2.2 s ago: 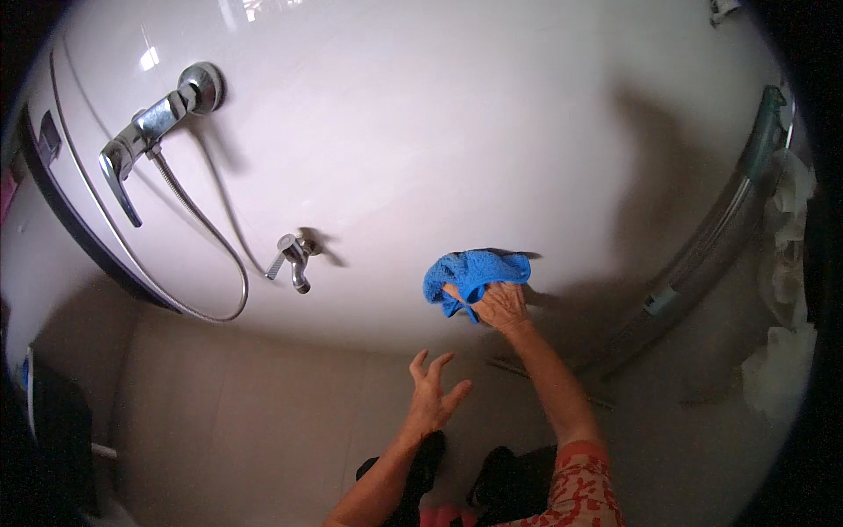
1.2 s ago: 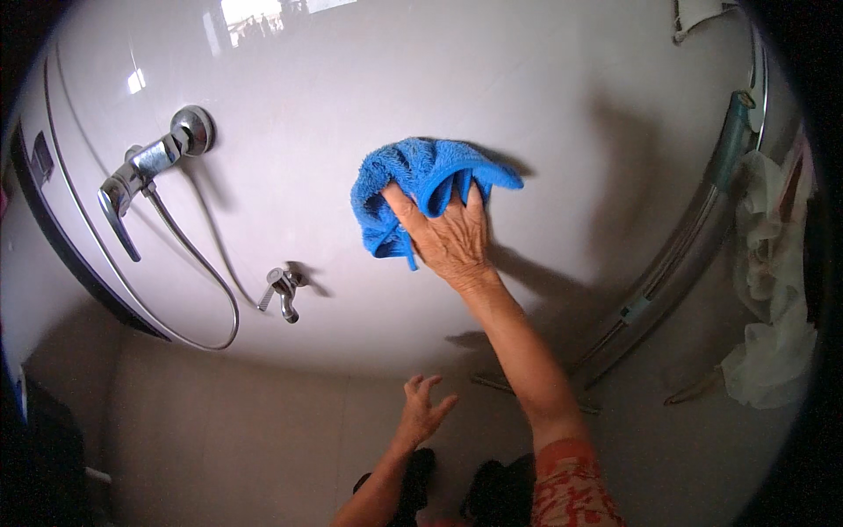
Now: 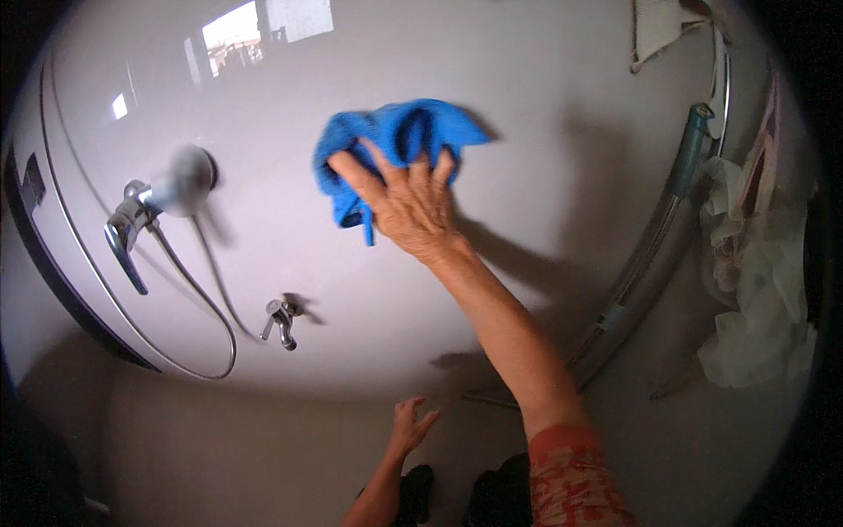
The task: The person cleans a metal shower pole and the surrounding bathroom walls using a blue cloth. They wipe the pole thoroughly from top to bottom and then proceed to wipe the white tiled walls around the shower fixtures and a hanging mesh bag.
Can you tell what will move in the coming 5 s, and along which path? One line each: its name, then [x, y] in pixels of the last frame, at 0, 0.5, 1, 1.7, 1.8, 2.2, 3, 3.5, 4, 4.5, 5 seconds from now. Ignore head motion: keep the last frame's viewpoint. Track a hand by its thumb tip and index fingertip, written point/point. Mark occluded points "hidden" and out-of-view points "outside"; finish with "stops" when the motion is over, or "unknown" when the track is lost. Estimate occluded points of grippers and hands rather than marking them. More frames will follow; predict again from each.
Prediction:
blue cleaning cloth: [391, 148] [551, 86] [589, 141] [295, 183] [290, 222] [492, 197] [363, 242] [345, 323] [407, 162] [321, 180] [265, 228]
left hand: [437, 413]/[422, 400] [442, 417]/[429, 403] [445, 416]/[433, 402] [441, 416]/[429, 401] [445, 416]/[433, 401] [452, 416]/[441, 402] stops
right hand: [373, 181]/[350, 144] [515, 115]/[547, 67] [558, 142]/[604, 124] [294, 216]/[262, 207] [289, 241]/[262, 238] [465, 213]/[480, 184] [354, 265]/[338, 252] [348, 337]/[331, 333] [394, 193]/[374, 169] [315, 204]/[293, 187] [267, 250]/[247, 242]

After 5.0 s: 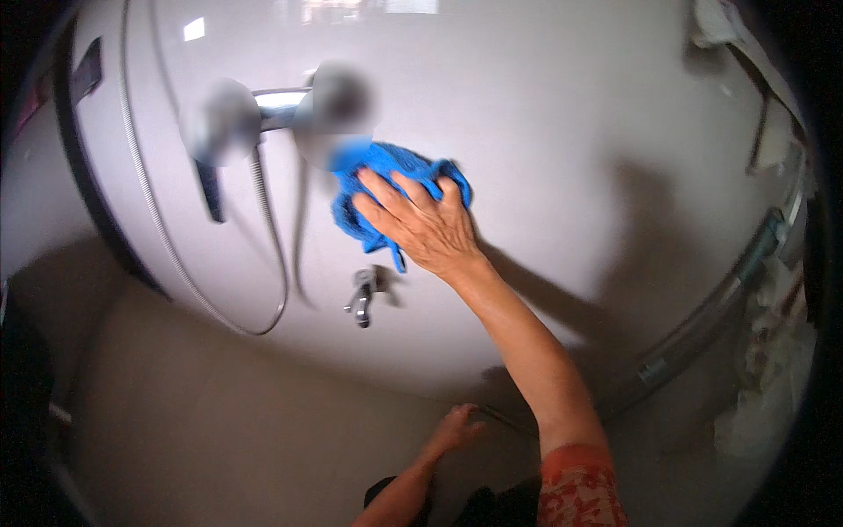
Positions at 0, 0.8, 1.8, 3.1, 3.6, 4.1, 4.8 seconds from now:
blue cleaning cloth: [393, 191] [656, 170] [592, 237] [529, 284] [395, 326] [533, 327] [566, 345]
left hand: [482, 424]/[475, 408] [501, 432]/[495, 415] [500, 440]/[495, 420] [479, 444]/[476, 423] [470, 443]/[465, 420] [489, 450]/[487, 428] [486, 447]/[484, 426]
right hand: [386, 215]/[368, 200] [616, 189]/[653, 157] [559, 262]/[563, 236] [495, 299]/[499, 279] [397, 346]/[383, 335] [516, 342]/[513, 330] [540, 344]/[575, 350]

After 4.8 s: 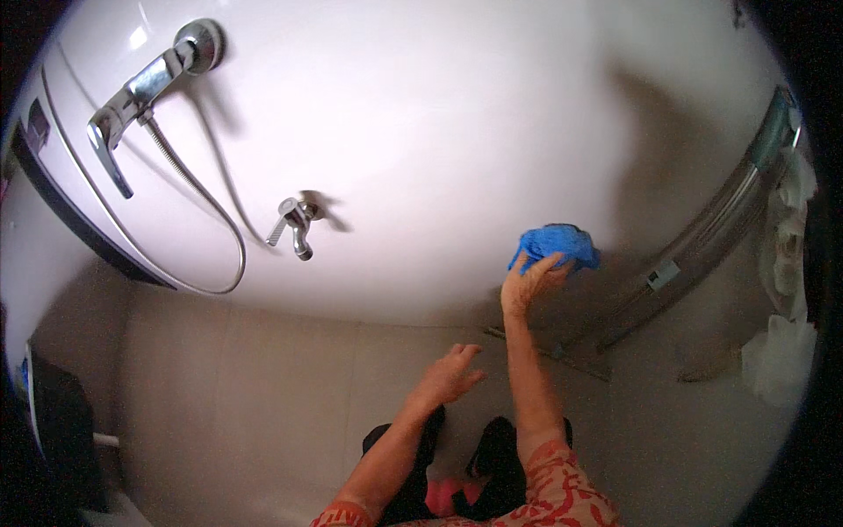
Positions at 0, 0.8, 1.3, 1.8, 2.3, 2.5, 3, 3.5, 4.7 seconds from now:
blue cleaning cloth: [557, 246] [361, 240] [451, 268] [533, 260] [403, 252] [357, 257] [450, 284] [550, 306] hidden
left hand: [481, 374]/[477, 350] [452, 374]/[446, 347] [470, 377]/[467, 352] [474, 375]/[470, 350] [453, 378]/[449, 354] [452, 380]/[450, 356] [462, 378]/[460, 352] [494, 378]/[495, 354] unknown
right hand: [527, 248]/[568, 252] [352, 266]/[338, 251] [454, 286]/[442, 281] [523, 276]/[519, 271] [398, 269]/[395, 264] [356, 274]/[351, 269] [448, 300]/[448, 299] [558, 320]/[558, 303] unknown

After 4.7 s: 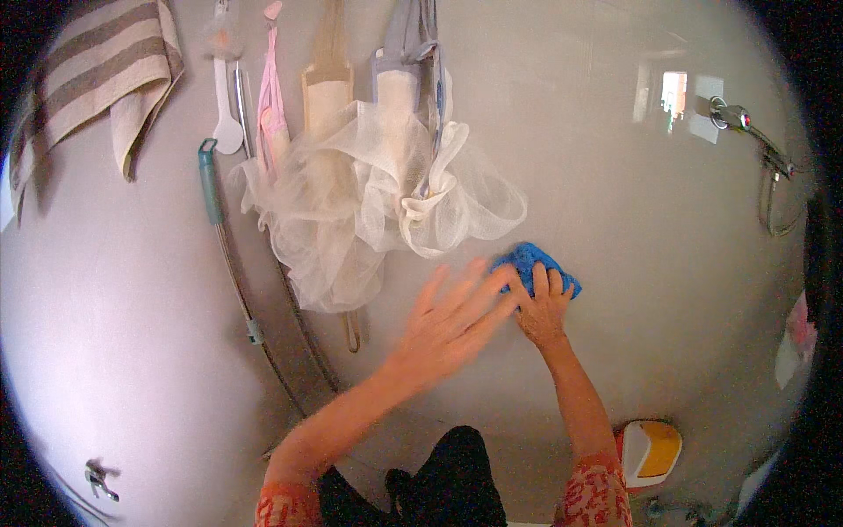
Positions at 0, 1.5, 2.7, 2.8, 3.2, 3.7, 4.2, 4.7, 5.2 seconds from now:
blue cleaning cloth: [533, 271] [427, 135] [362, 171] [361, 169] [528, 74] [536, 116] [541, 141] [511, 152] [538, 177]
bunch of white mesh bath scrubbers: [369, 198] [254, 164] [262, 165] [257, 161] [256, 168] [257, 165] [253, 162] [252, 168] [257, 154]
left hand: [478, 320]/[499, 299] [320, 148]/[307, 116] [321, 145]/[311, 114] [320, 145]/[310, 114] [317, 153]/[307, 124] [316, 156]/[294, 133] [316, 156]/[296, 130] [312, 156]/[292, 128] [308, 151]/[279, 127]
right hand: [513, 302]/[511, 275] [424, 165]/[404, 129] [352, 188]/[335, 171] [353, 189]/[335, 173] [524, 99]/[518, 61] [525, 137]/[525, 104] [533, 163]/[537, 132] [498, 172]/[503, 141] [530, 198]/[531, 171]

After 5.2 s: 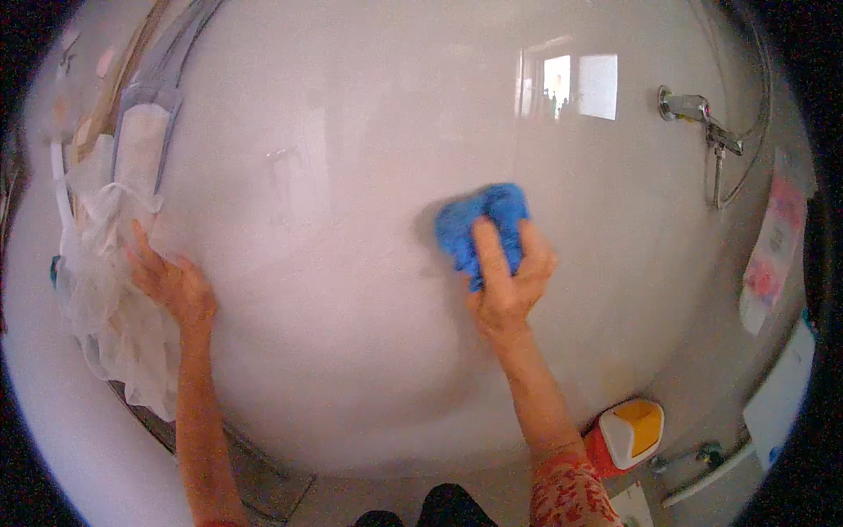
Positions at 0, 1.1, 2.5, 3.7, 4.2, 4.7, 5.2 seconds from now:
blue cleaning cloth: [483, 229] [338, 289] [359, 311] [305, 365] [282, 298] [355, 305] [558, 248]
bunch of white mesh bath scrubbers: [121, 270] [130, 283] [130, 273] [146, 277] [155, 279] [155, 270] [159, 308]
left hand: [180, 250]/[138, 226] [192, 255]/[158, 227] [218, 259]/[187, 220] [238, 257]/[209, 217] [240, 249]/[204, 216] [236, 250]/[206, 214] [256, 289]/[222, 250]
right hand: [475, 256]/[478, 226] [330, 313]/[314, 287] [351, 324]/[338, 309] [309, 386]/[285, 377] [278, 320]/[259, 305] [353, 323]/[334, 311] [548, 266]/[564, 237]

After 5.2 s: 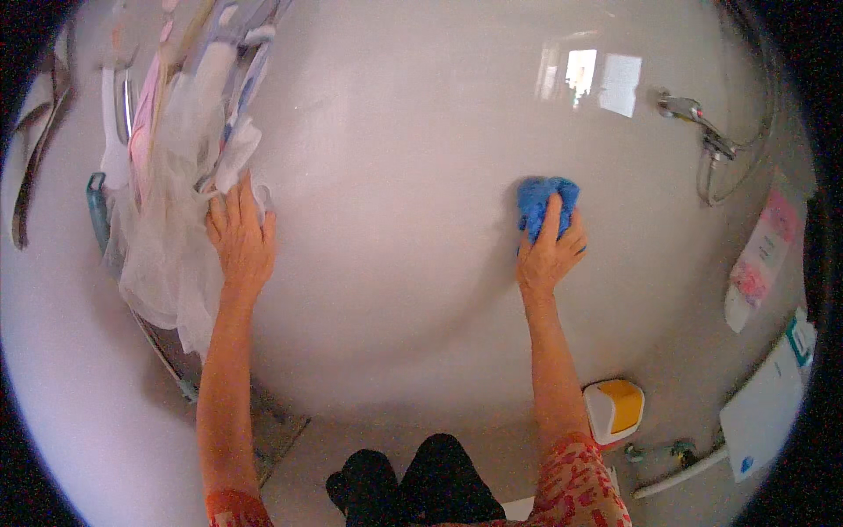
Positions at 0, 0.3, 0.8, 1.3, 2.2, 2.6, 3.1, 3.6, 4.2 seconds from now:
blue cleaning cloth: [547, 207] [450, 184] [572, 145] [600, 143] [656, 187] [556, 219] [643, 223] [646, 265] [571, 225]
bunch of white mesh bath scrubbers: [178, 224] [193, 221] [232, 238] [259, 230] stops
left hand: [269, 214]/[244, 176] [292, 227]/[266, 187] [360, 266]/[347, 230] [470, 264]/[479, 223] [484, 246]/[482, 207] stops
right hand: [536, 223]/[552, 196] [436, 210]/[429, 179] [558, 164]/[574, 133] [576, 159]/[602, 133] [640, 191]/[665, 181] [535, 234]/[542, 210] [622, 229]/[654, 217] [659, 248]/[664, 258] [548, 240]/[556, 219]

